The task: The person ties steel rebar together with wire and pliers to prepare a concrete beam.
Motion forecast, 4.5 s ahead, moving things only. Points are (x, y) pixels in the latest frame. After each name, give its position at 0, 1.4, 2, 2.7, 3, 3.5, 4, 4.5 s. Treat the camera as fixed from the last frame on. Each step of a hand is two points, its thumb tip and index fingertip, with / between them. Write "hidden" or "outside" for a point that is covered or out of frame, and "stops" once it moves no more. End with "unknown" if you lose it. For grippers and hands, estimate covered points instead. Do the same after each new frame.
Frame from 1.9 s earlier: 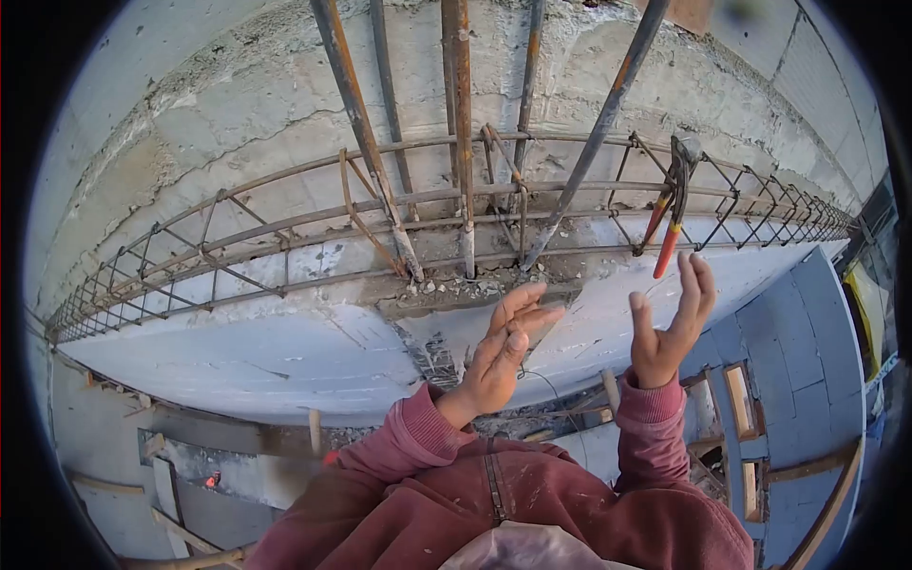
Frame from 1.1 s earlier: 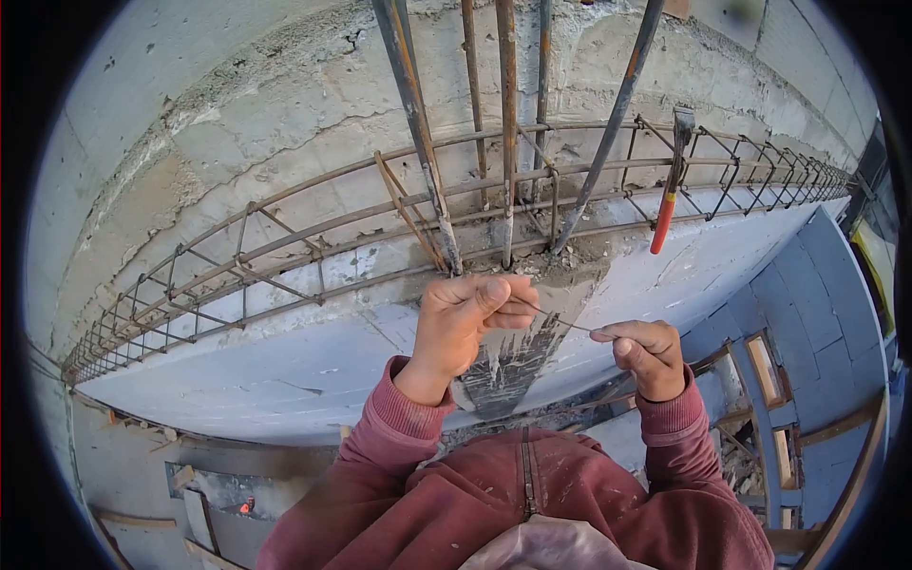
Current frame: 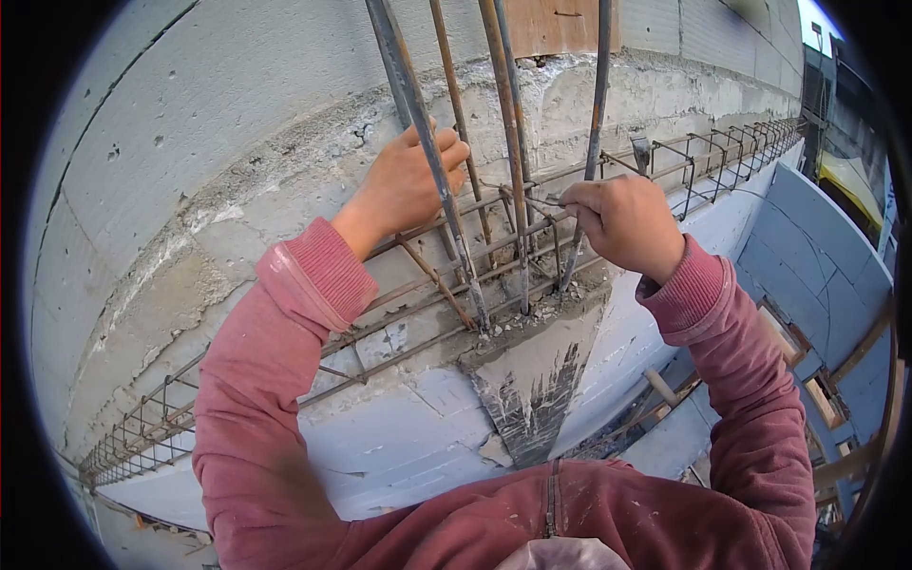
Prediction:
thin tie wire: (539, 201) (688, 166) (676, 178) (681, 144) (676, 74) (636, 83) (596, 41) (592, 21)
left hand: (447, 188)/(445, 181) (485, 206)/(487, 208) (471, 212)/(472, 200) (374, 238)/(382, 220) (452, 422)/(465, 397) (508, 266)/(506, 239) (496, 235)/(508, 215) (525, 250)/(531, 238)
right hand: (584, 206)/(577, 206) (568, 207)/(558, 204) (548, 207)/(543, 207) (541, 212)/(536, 199) (531, 205)/(523, 195) (515, 203)/(510, 197) (512, 205)/(510, 199) (511, 211)/(511, 203)

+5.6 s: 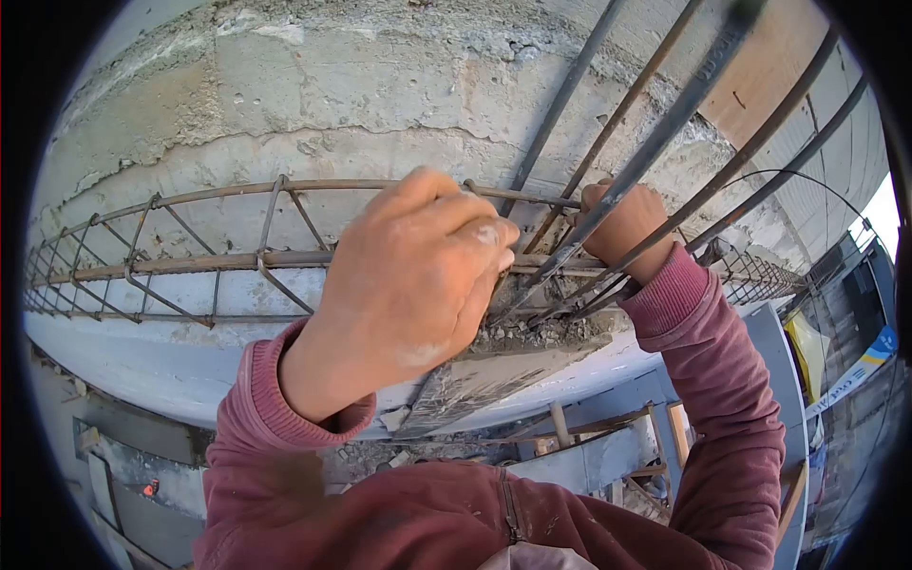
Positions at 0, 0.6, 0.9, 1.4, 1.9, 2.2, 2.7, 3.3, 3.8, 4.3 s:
thin tie wire: (777, 171) (758, 170) (712, 204) (684, 234) (692, 240) (688, 240) (789, 165) (756, 179) (814, 139) (813, 206)
left hand: (499, 277)/(511, 245) (546, 190)/(559, 179) (548, 187)/(548, 182) (553, 182)/(569, 180) (564, 191)/(584, 188) (567, 184)/(596, 181) (568, 195)/(592, 177) (555, 204)/(596, 176) (567, 206)/(592, 181) (574, 216)/(587, 211)
right hand: (592, 216)/(600, 213) (590, 219)/(594, 219) (594, 221)/(599, 217) (600, 221)/(592, 207) (606, 226)/(601, 216) (596, 224)/(600, 214) (599, 226)/(604, 223) (605, 235)/(602, 227) (618, 233)/(608, 231) (629, 377)/(631, 350)

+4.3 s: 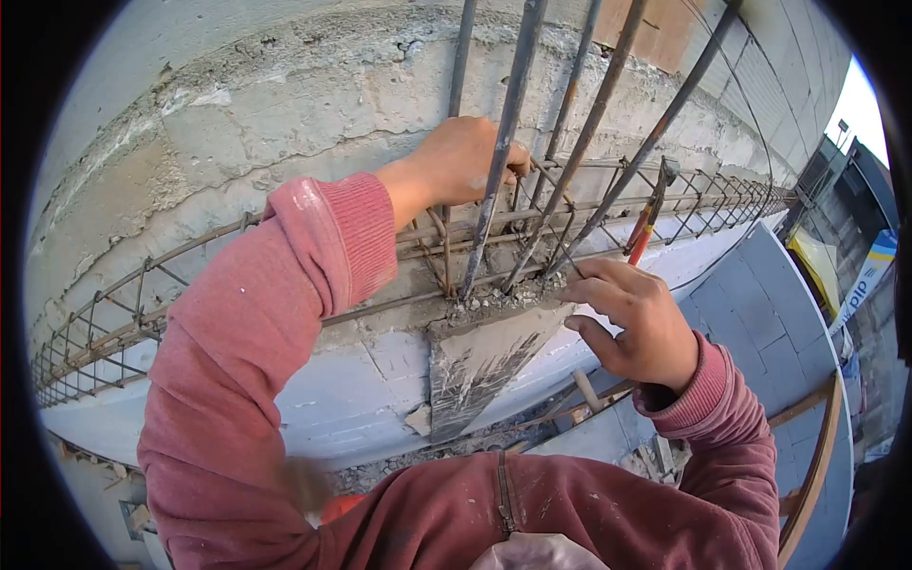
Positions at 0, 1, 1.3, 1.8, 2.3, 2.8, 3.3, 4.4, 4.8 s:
red-handled pliers: (650, 217) (654, 209) (814, 167) (764, 243) (623, 171) (612, 182) (595, 216) (611, 203) (627, 199)
thin tie wire: (741, 93) (597, 286) (601, 298) (601, 298) (592, 225) (598, 226) (677, 361) hidden hidden
left hand: (506, 176)/(519, 168) (494, 165)/(532, 146) (499, 165)/(529, 140) (494, 341)/(493, 319) (616, 257)/(615, 242) (623, 268)/(616, 252) (606, 262)/(638, 241) (627, 214)/(624, 192) (650, 324)/(645, 255)
right hand: (590, 310)/(582, 282) (646, 242)/(646, 242) (793, 198)/(780, 187) (766, 301)/(759, 296) (695, 206)/(665, 162) (675, 209)/(658, 177) (639, 304)/(633, 282) (658, 229)/(653, 211) (666, 211)/(656, 200)

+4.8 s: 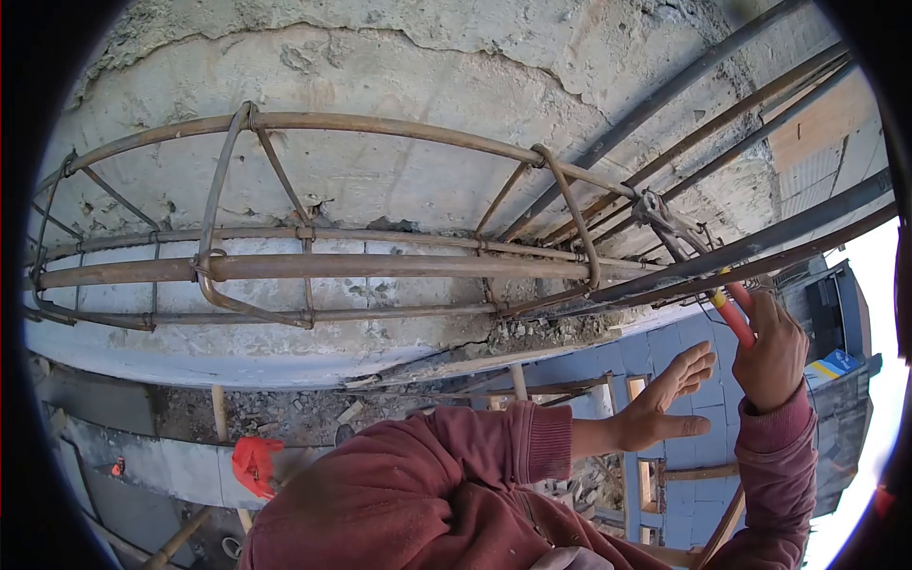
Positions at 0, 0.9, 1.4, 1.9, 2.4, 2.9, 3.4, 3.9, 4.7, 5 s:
red-handled pliers: (708, 279) (710, 298) (728, 277) (714, 298) (710, 292) (711, 300) (709, 296) (722, 287) (717, 312) (710, 314)
thin tie wire: hidden hidden hidden hidden (722, 429) (750, 465) (797, 440) (790, 406) (766, 334) (761, 366)
left hand: (708, 428)/(704, 343) (751, 312)/(755, 316) (768, 264)/(784, 287) (751, 329)/(769, 305) (755, 312)/(753, 313) (755, 298)/(761, 296) (762, 293)/(745, 309) (751, 290)/(758, 310) (731, 313)/(754, 301) (718, 311)/(728, 311)
right hand: (749, 322)/(751, 311) (747, 404)/(737, 369) (776, 365)/(802, 311) (735, 407)/(746, 387) (743, 386)/(747, 361) (744, 396)/(747, 371) (720, 410)/(746, 345) (696, 450)/(678, 443) (733, 369)/(743, 348) (742, 357)/(753, 343)

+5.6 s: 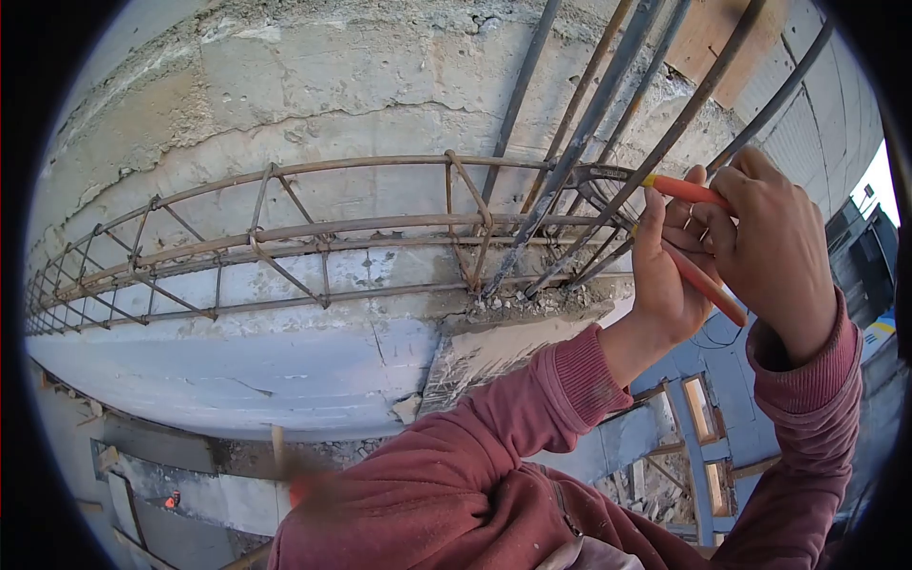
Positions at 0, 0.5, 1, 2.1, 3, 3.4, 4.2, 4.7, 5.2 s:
red-handled pliers: (648, 207) (651, 200) (658, 190) (664, 191) (685, 252) (683, 312) (632, 328) (680, 333) (672, 334)
thin tie wire: (712, 336) (718, 338) hidden hidden (671, 462) (644, 525) (604, 492) (627, 391) (625, 354)
left hand: (641, 182)/(705, 181) (639, 170)/(699, 149) (643, 168)/(702, 159) (671, 160)/(735, 168) (676, 205)/(696, 212) (709, 352)/(690, 306) (667, 403)/(646, 397) (637, 378)/(640, 380) (583, 371)/(584, 375)
right hand: (723, 211)/(725, 200) (723, 198)/(729, 197) (718, 224)/(715, 159) (717, 205)/(721, 176) (715, 330)/(708, 339) (679, 353)/(699, 342) (630, 354)/(655, 345) (644, 368)/(651, 366) (669, 341)/(688, 339)

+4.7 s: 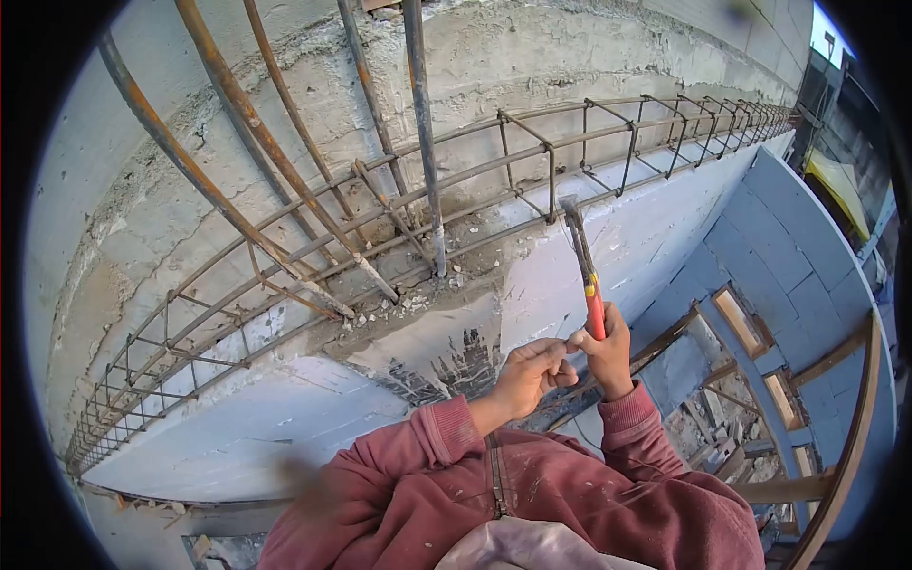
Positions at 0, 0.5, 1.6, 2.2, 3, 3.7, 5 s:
red-handled pliers: (589, 278) (588, 280) (731, 225) (623, 70) (602, 152) stops
thin tie wire: (553, 363) (513, 328) (537, 335) (514, 332) (498, 315) (538, 331) (443, 388)
left hand: (560, 345)/(570, 345) (452, 364)/(466, 365) (480, 400)/(487, 396) (456, 412)/(467, 405) (444, 400)/(455, 383) (472, 387)/(485, 372) (391, 417)/(402, 399)
right hand: (567, 331)/(591, 321) (609, 283)/(630, 274) (726, 245)/(717, 275) (624, 90)/(621, 118) (603, 193)/(617, 198) (599, 270)/(591, 268) (349, 381)/(351, 366)

